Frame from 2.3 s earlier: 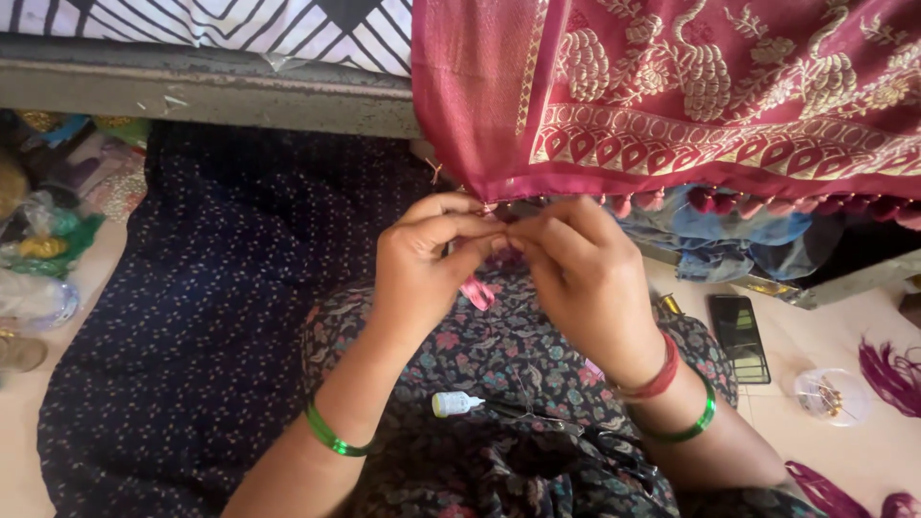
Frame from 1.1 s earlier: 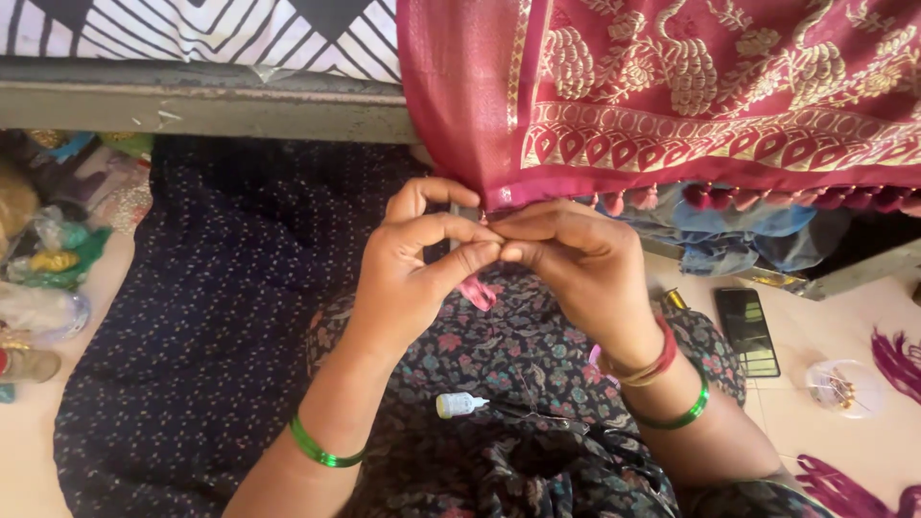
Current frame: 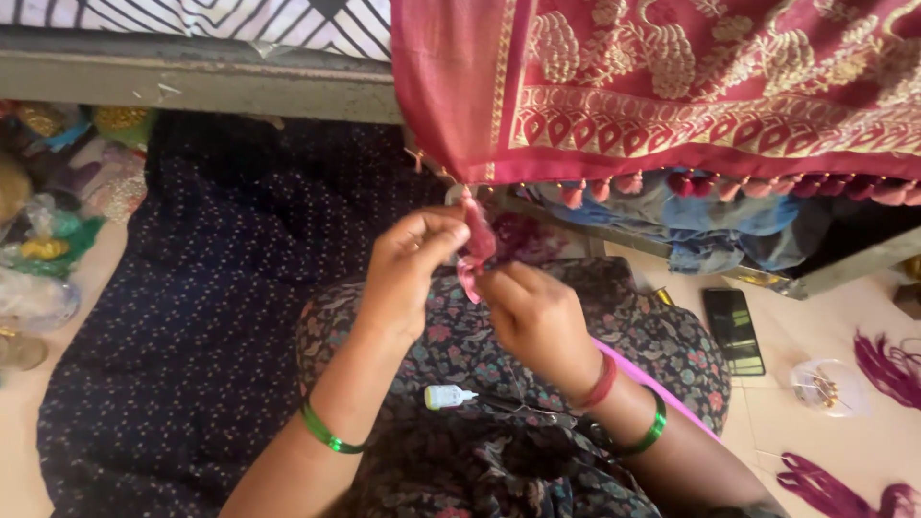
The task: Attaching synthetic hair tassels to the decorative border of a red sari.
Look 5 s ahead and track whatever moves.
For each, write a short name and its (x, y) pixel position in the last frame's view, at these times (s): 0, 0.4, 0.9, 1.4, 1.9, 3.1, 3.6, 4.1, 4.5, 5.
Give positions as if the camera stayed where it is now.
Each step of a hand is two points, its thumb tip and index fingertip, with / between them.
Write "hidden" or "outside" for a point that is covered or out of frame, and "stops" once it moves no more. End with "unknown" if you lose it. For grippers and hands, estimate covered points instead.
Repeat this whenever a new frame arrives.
pink tassel thread bundle: (476, 245) (459, 236) (452, 238) (442, 251) (450, 231) (454, 244) (421, 286) (386, 354) (501, 249) (686, 294)
black-handled scissors: (530, 410) (552, 433) (640, 482) (569, 305) (570, 281) (546, 199) (573, 399) (552, 435) stops
left hand: (460, 230)/(467, 225) (435, 201)/(435, 191) (430, 190)/(424, 189) (424, 180)/(419, 186) (420, 160)/(421, 151) (469, 178)/(484, 180) (394, 267)/(412, 270) (294, 380)/(316, 377) (380, 240)/(382, 221) (519, 279)/(513, 234)
right hand: (496, 294)/(485, 287) (632, 462)/(628, 456) outside (635, 373)/(623, 372) (608, 343)/(624, 345) (587, 264)/(621, 221) (630, 429)/(612, 395) (478, 315)/(491, 314) (658, 215)/(661, 213) (641, 269)/(643, 263)

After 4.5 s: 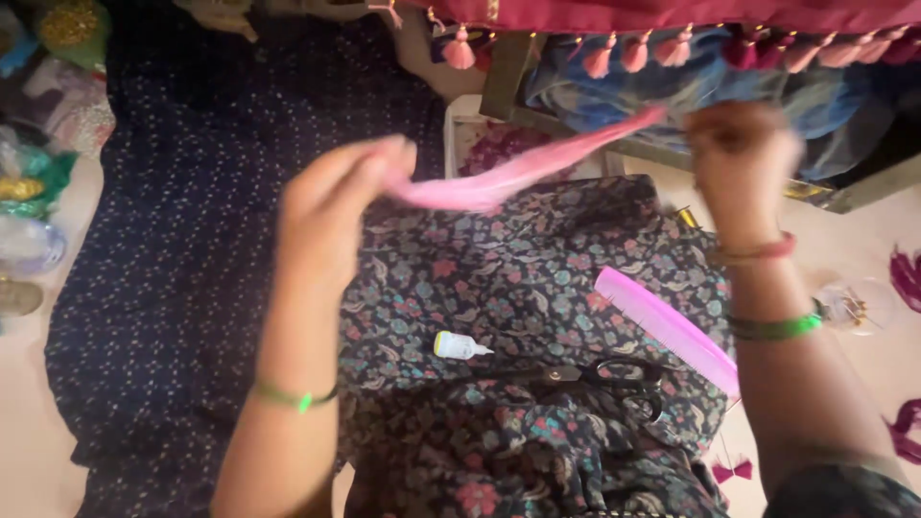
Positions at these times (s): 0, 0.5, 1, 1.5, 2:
pink tassel thread bundle: (511, 176) (727, 210) (782, 163) (724, 199) (902, 244)
left hand: (376, 168)/(376, 147) (533, 207)/(525, 156) (480, 173)/(487, 138) (637, 234)/(659, 214) (481, 211)/(476, 172)
right hand: (686, 130)/(689, 127) (674, 185)/(678, 177) (740, 193)/(748, 177) (733, 213)/(729, 205) (740, 212)/(741, 213)

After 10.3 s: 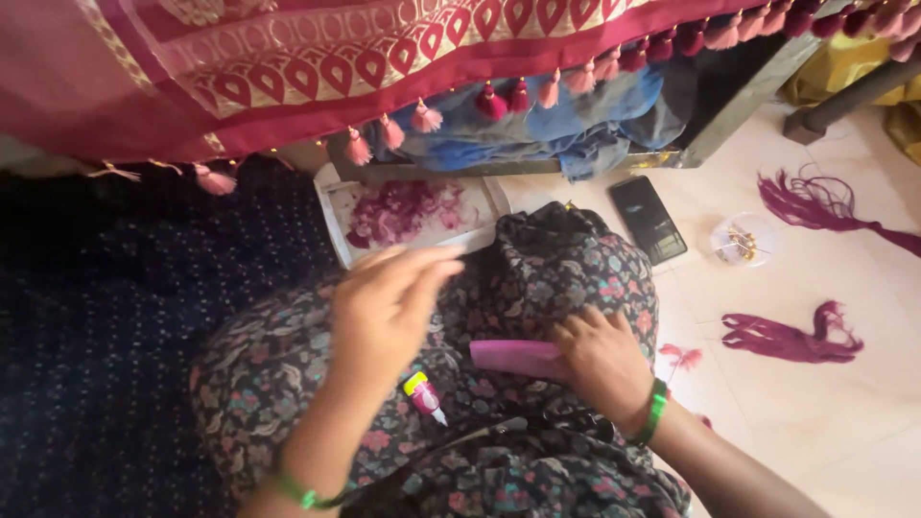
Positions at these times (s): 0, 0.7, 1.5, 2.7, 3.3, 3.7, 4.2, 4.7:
pink tassel thread bundle: hidden hidden (536, 287) (533, 304) (523, 306) (433, 293) (466, 299) (578, 203)
pink plastic comb: (540, 360) (599, 325) (713, 234) (653, 269) (601, 302) (652, 297) (529, 376) (529, 376)
left hand: (450, 264)/(453, 252) (553, 221)/(566, 204) (402, 307)/(421, 307) (390, 313)/(401, 323) (388, 311)/(400, 320) (281, 260)/(295, 264) (456, 301)/(458, 283) (408, 279)/(412, 283)
right hand: (561, 358)/(555, 329) (588, 362)/(589, 350) (723, 281)/(732, 278) (675, 304)/(679, 298) (639, 344)/(644, 309) (690, 351)/(685, 319) (485, 315)/(476, 297) (770, 114)/(715, 129)

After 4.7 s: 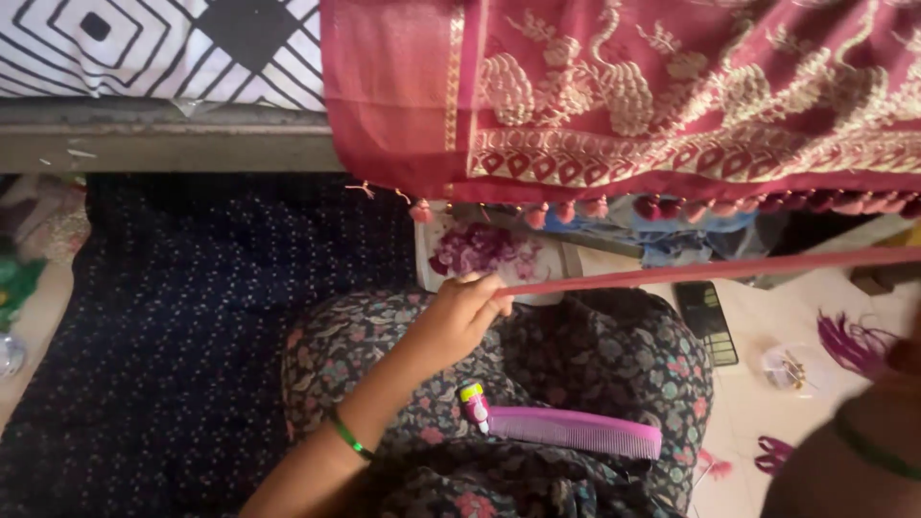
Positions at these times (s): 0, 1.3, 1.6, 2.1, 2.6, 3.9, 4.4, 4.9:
red sari with gold pattern: (590, 104) (579, 107) (581, 106) (581, 105) (576, 108) (573, 112) (570, 103) (571, 100)
pink tassel thread bundle: (691, 270) hidden (445, 265) hidden hidden hidden (422, 278) hidden
left hand: (503, 297)/(502, 301) (413, 239)/(413, 226) (422, 258)/(421, 246) (421, 259)/(418, 248) (420, 260)/(420, 250) (420, 261)/(414, 249) (427, 228)/(454, 255) (436, 226)/(457, 236)
right hand: (899, 239)/(842, 239) (457, 243)/(439, 219) (477, 242)/(444, 226) (473, 240)/(445, 223) (476, 238)/(444, 223) (436, 262)/(416, 248) (468, 231)/(463, 223) (471, 216)/(476, 213)

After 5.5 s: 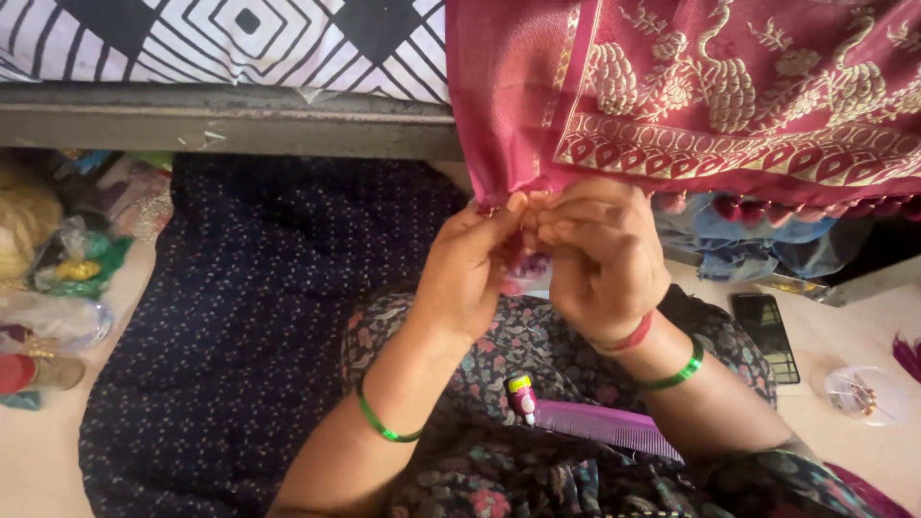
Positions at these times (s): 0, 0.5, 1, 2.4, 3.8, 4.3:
red sari with gold pattern: (659, 101) (669, 106) (670, 97) (660, 109) (643, 120) (631, 117)
pink tassel thread bundle: hidden hidden (539, 245) (549, 223) (690, 294) (677, 316)
left hand: (520, 202)/(549, 202) (518, 197)/(541, 212) (530, 197)/(544, 214) (528, 224)/(542, 225) (494, 230)/(512, 210) (493, 221)/(505, 214)
right hand: (579, 201)/(583, 212) (554, 198)/(556, 192) (591, 170)/(605, 171) (591, 181)/(611, 176) unknown

